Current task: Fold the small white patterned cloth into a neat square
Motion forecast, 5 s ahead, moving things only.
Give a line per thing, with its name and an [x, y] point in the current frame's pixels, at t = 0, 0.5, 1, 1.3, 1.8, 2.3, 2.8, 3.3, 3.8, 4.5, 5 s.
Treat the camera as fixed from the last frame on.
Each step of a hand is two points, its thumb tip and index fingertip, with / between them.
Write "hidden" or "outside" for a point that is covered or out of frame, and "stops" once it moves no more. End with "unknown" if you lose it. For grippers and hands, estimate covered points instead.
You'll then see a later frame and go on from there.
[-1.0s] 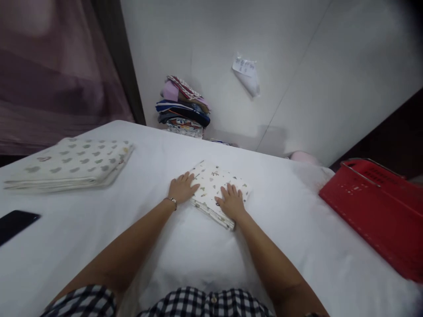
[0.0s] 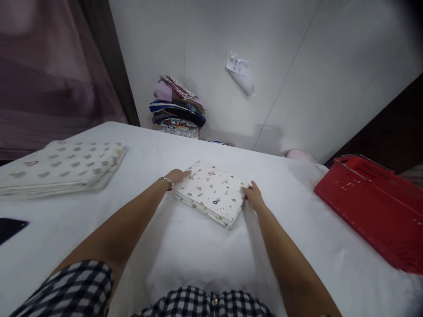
small white patterned cloth: [211, 189] [209, 190] [221, 192] stops
left hand: [191, 172]/[184, 177] [189, 175]/[185, 180] [203, 197]/[199, 200] [203, 198]/[197, 200] [197, 210]/[196, 207] [199, 218]/[195, 208] [200, 219]/[196, 209] [196, 219]/[195, 208] [201, 212]/[194, 207] [200, 217]/[195, 210] [199, 216]/[194, 207]
right hand: [243, 187]/[252, 180] [240, 183]/[247, 175] [237, 178]/[238, 168] [225, 190]/[226, 181] [213, 194]/[213, 185] [203, 219]/[197, 212] [205, 217]/[196, 211] [205, 217]/[196, 213] [208, 204]/[202, 200] [194, 184]/[197, 174] [205, 185]/[209, 175]

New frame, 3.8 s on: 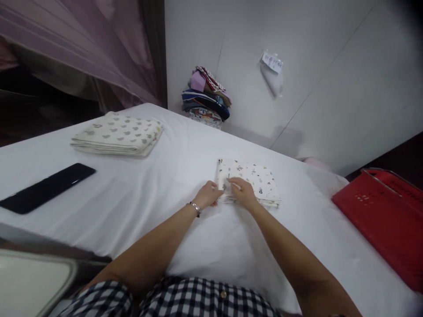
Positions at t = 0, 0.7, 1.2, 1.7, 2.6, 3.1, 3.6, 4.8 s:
right hand: [233, 185]/[227, 181] [218, 167]/[220, 160] [229, 170]/[232, 162] [254, 182]/[255, 175] [258, 200]/[255, 195] [278, 197]/[275, 194] [276, 192]/[281, 199] [280, 204]/[279, 195]

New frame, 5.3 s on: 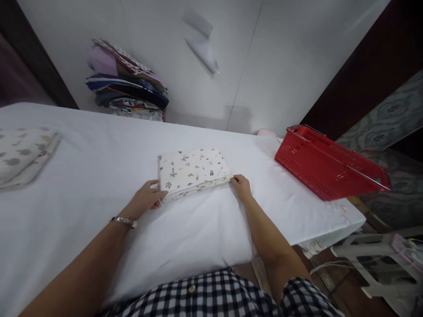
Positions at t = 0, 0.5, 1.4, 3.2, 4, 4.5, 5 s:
small white patterned cloth: [194, 172] [193, 172] [193, 171] [193, 171] [181, 184] stops
left hand: [168, 193]/[160, 183] [168, 192]/[159, 183] [160, 184]/[155, 181] [168, 178]/[155, 175] [142, 185]/[134, 176] [191, 214]/[192, 194] [198, 203]/[196, 188]
right hand: [232, 179]/[230, 177] [227, 178]/[226, 170] [221, 183]/[222, 174] [224, 169]/[225, 172] [209, 198]/[212, 197] [214, 203]/[219, 189] [221, 170]/[221, 173]

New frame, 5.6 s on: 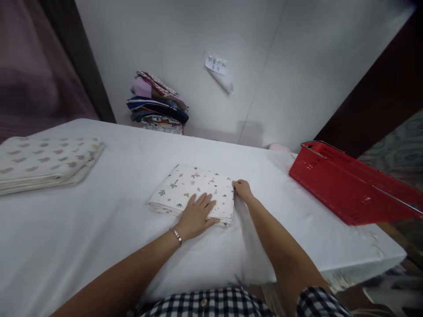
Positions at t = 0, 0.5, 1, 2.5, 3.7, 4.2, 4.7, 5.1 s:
small white patterned cloth: [195, 191] [195, 194] [202, 193] [191, 186] [190, 184] stops
left hand: [218, 220]/[217, 202] [219, 225]/[217, 203] [182, 208]/[179, 193] [167, 156]/[159, 155] [172, 204]/[165, 199] [171, 204]/[162, 200] stops
right hand: [234, 182]/[234, 185] [216, 192]/[220, 182] [209, 209]/[211, 196] [215, 183]/[219, 190] [189, 219]/[183, 204] [182, 225]/[174, 209] stops

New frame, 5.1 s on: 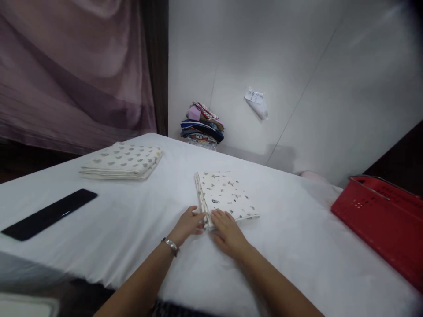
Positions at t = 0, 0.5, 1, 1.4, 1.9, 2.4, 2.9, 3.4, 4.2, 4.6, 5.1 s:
left hand: [207, 212]/[197, 207] [209, 215]/[199, 211] [211, 223]/[205, 224] [212, 230]/[208, 226] [211, 228]/[208, 226] [210, 228]/[206, 228] [211, 227]/[208, 229] [211, 225]/[209, 230] [205, 221]/[205, 221] [209, 221]/[205, 226] [211, 228]/[210, 224]
right hand: [216, 235]/[209, 216] [222, 228]/[217, 215] [219, 223]/[214, 219] [218, 220]/[213, 220] [216, 225]/[212, 222] [214, 226]/[210, 223] [215, 225]/[211, 221] [217, 222]/[212, 218] stops

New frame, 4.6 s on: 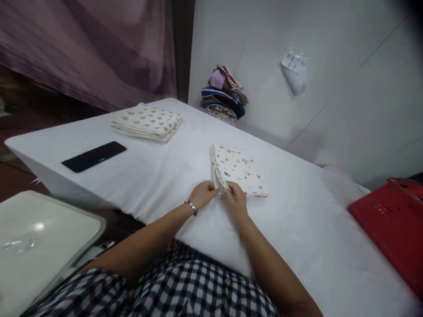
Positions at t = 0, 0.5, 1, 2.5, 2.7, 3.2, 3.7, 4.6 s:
left hand: [219, 190]/[214, 193] [220, 196]/[219, 193] [218, 197]/[217, 200] [226, 184]/[224, 184] [226, 182]/[225, 185] [227, 180]/[228, 183] [227, 179]/[228, 182] [231, 172]/[232, 174]
right hand: [226, 190]/[224, 184] [226, 190]/[224, 184] [220, 194]/[217, 189] [257, 195]/[261, 182] [258, 197]/[260, 184] [246, 197]/[250, 179] [252, 197]/[259, 180] [257, 193]/[265, 181]

